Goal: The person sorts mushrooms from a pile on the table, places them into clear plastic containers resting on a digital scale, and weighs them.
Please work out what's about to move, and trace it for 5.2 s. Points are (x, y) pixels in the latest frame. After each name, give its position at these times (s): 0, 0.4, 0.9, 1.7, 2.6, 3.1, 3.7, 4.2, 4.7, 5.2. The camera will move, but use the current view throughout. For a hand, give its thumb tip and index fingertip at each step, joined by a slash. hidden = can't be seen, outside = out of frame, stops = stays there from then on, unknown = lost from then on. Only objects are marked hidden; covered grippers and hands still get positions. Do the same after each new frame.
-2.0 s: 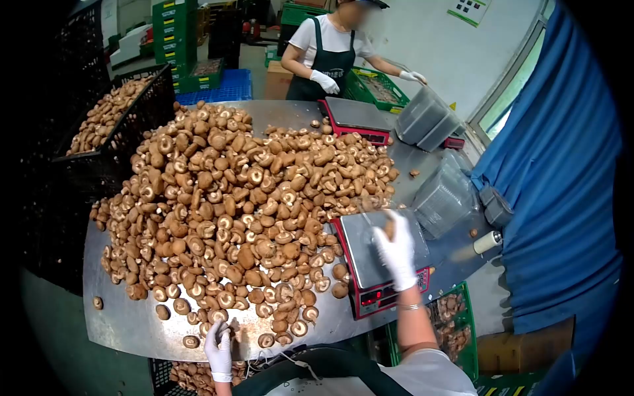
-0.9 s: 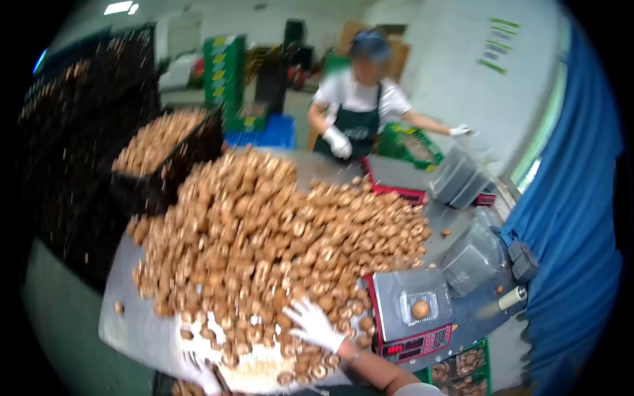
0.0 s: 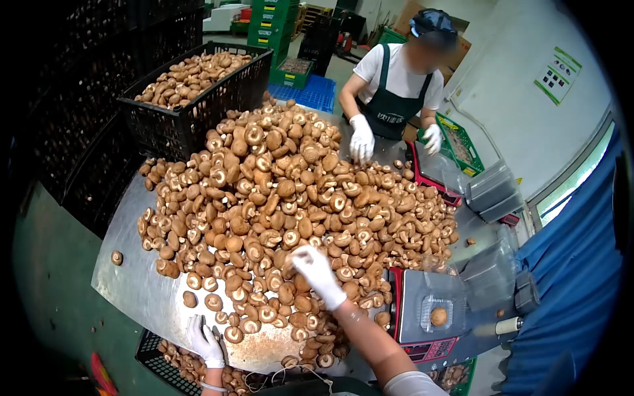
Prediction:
brown shiitake mushroom: hidden hidden (312, 250) (308, 299) (188, 355) hidden hidden hidden hidden hidden
heap of brown mushrooms: hidden hidden hidden hidden hidden hidden hidden (276, 136) (276, 136) (250, 147)
left hand: (206, 327)/(199, 318) (208, 329)/(201, 318) (209, 329)/(202, 318) (302, 321)/(292, 296) (176, 354)/(187, 343) (174, 351)/(175, 337) (196, 344)/(196, 331) (202, 343)/(202, 330) (183, 294)/(181, 283) (219, 152)/(214, 132)
right hand: (289, 262)/(289, 260) (273, 239)/(279, 218) (315, 241)/(310, 238) (323, 291)/(308, 282) (326, 352)/(320, 342) (337, 350)/(334, 339) (337, 352)/(333, 341) (331, 350)/(328, 339) (318, 314)/(313, 302) (266, 107)/(268, 97)

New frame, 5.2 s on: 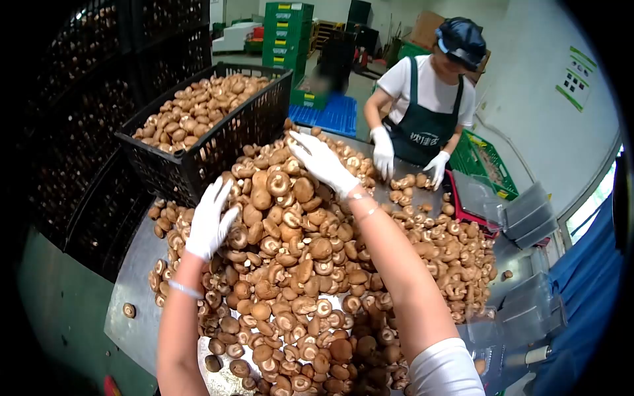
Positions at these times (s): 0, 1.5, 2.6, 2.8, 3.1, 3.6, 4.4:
heap of brown mushrooms: (274, 190) (318, 273) (338, 343) (324, 348) (324, 348) hidden hidden
handful of brown mushrooms: hidden hidden hidden hidden hidden (382, 378) outside
left hand: (238, 211)/(229, 184) (288, 255)/(285, 243) (321, 367)/(322, 349) (303, 394)/(292, 378) outside/(298, 392) outside/(329, 388) outside/(229, 391)
right hand: (293, 151)/(294, 136) (312, 239)/(305, 235) (361, 371)/(367, 348) (361, 379)/(365, 358) (361, 383)/(362, 369) (382, 389)/(381, 366) (313, 376)/(313, 355)

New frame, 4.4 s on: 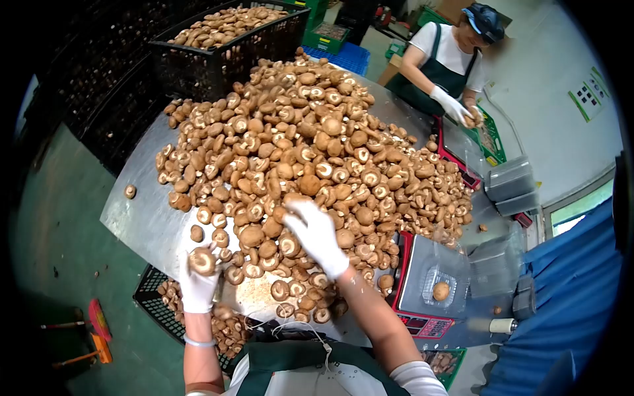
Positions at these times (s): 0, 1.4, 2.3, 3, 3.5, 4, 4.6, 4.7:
handful of brown mushrooms: (202, 261) (238, 247) (170, 264) (210, 266) (250, 271) (249, 292) (209, 293) (232, 295)
left hand: (183, 251)/(206, 244) (221, 235)/(239, 233) (149, 263)/(167, 251) (188, 257)/(207, 252) (236, 258)/(251, 252) (234, 279)/(262, 272) (186, 281)/(213, 271) (215, 286)/(241, 274)
right hand: (284, 224)/(288, 206) (307, 199)/(284, 212) (246, 262)/(230, 261) (277, 231)/(277, 228) (275, 260)/(266, 235) (307, 233)/(289, 235) (266, 246)/(265, 231) (271, 242)/(269, 228)

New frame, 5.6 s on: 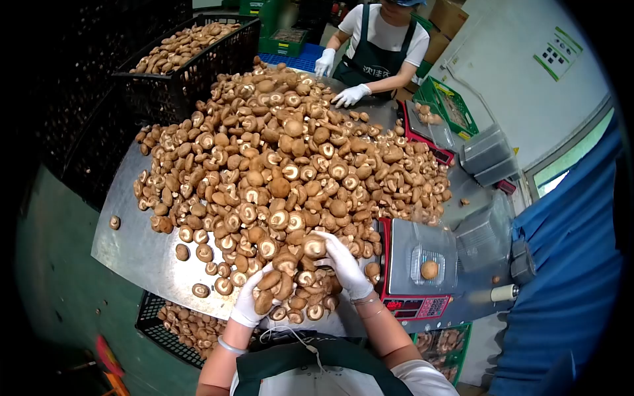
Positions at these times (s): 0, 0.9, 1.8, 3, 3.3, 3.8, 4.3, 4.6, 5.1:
handful of brown mushrooms: (276, 281) (441, 261) (432, 270) stops
pair of brown mushrooms: (314, 247) (457, 266) (447, 264) stops
large shiitake mushroom: hidden hidden hidden (184, 281) (211, 274) (206, 269) (183, 274) (192, 268) (236, 270)
bunch of shiitake mushrooms: hidden hidden hidden hidden hidden hidden (286, 129) (280, 125) (338, 193)
left hand: (259, 271)/(277, 262) (451, 262)/(450, 245) (260, 276)/(252, 264) (167, 276)/(178, 257) (197, 270)/(205, 250) (188, 255)/(205, 250) (163, 262)/(178, 260) (174, 256)/(189, 253) (212, 250)/(236, 252)
right hand: (327, 242)/(315, 232) (460, 269)/(467, 255) (314, 229)/(313, 220) (245, 250)/(244, 224) (274, 193)/(278, 171) (275, 193)/(262, 202) (269, 147)/(285, 114) (280, 145)/(287, 119) (374, 184)/(337, 168)

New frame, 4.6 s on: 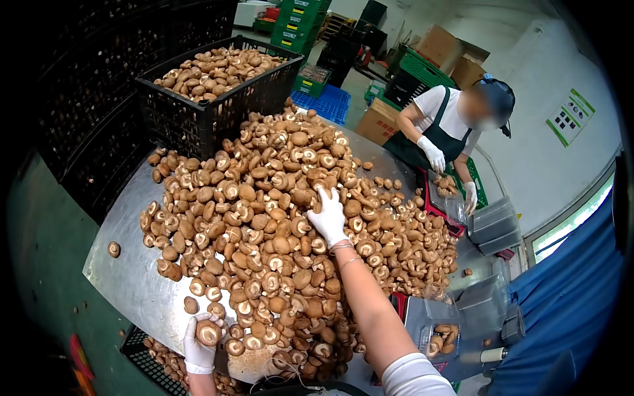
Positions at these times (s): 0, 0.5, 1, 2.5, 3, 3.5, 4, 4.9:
large shiitake mushroom: (208, 333) (262, 346) (377, 361) hidden hidden hidden hidden hidden
bunch of shiitake mushrooms: (314, 190) (372, 280) (413, 338) hidden hidden hidden hidden hidden
brown shiitake mushroom: hidden hidden hidden hidden hidden (355, 315) (444, 334) (442, 336)
left hand: (188, 317)/(206, 317) (238, 325)/(264, 329) (386, 358)/(383, 353) outside/(313, 379) (264, 378)/(246, 371) (364, 325)/(365, 311) (439, 335)/(439, 326) (421, 349)/(415, 344)
right hand: (311, 212)/(323, 186) (408, 276)/(374, 255) (435, 336)/(418, 313) (481, 335)/(483, 325) (459, 334)/(461, 329) (449, 344)/(453, 329) (441, 349)/(449, 334) (461, 346)/(464, 337)

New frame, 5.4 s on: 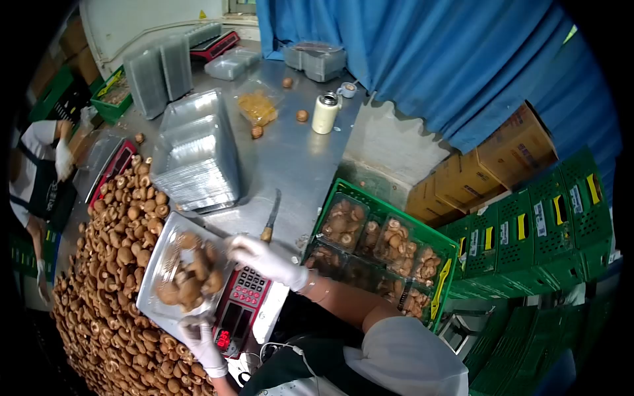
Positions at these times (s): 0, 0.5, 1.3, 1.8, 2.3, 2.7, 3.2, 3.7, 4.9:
clear plastic clamshell container: (191, 271) (423, 247) hidden hidden hidden hidden hidden hidden hidden
clear plastic clamshell container: hidden hidden (184, 170) (191, 172) (152, 254) (182, 285) stops
left hand: (206, 320)/(199, 320) (236, 302)/(234, 289) (216, 360)/(213, 350) outside outside outside/(178, 394) outside outside outside
right hand: (234, 254)/(233, 253) (448, 233)/(447, 237) (266, 144)/(262, 125) (194, 154)/(202, 152) (190, 283)/(185, 278) (166, 385)/(161, 380) (161, 389)/(159, 385) outside (117, 389)/(113, 381)

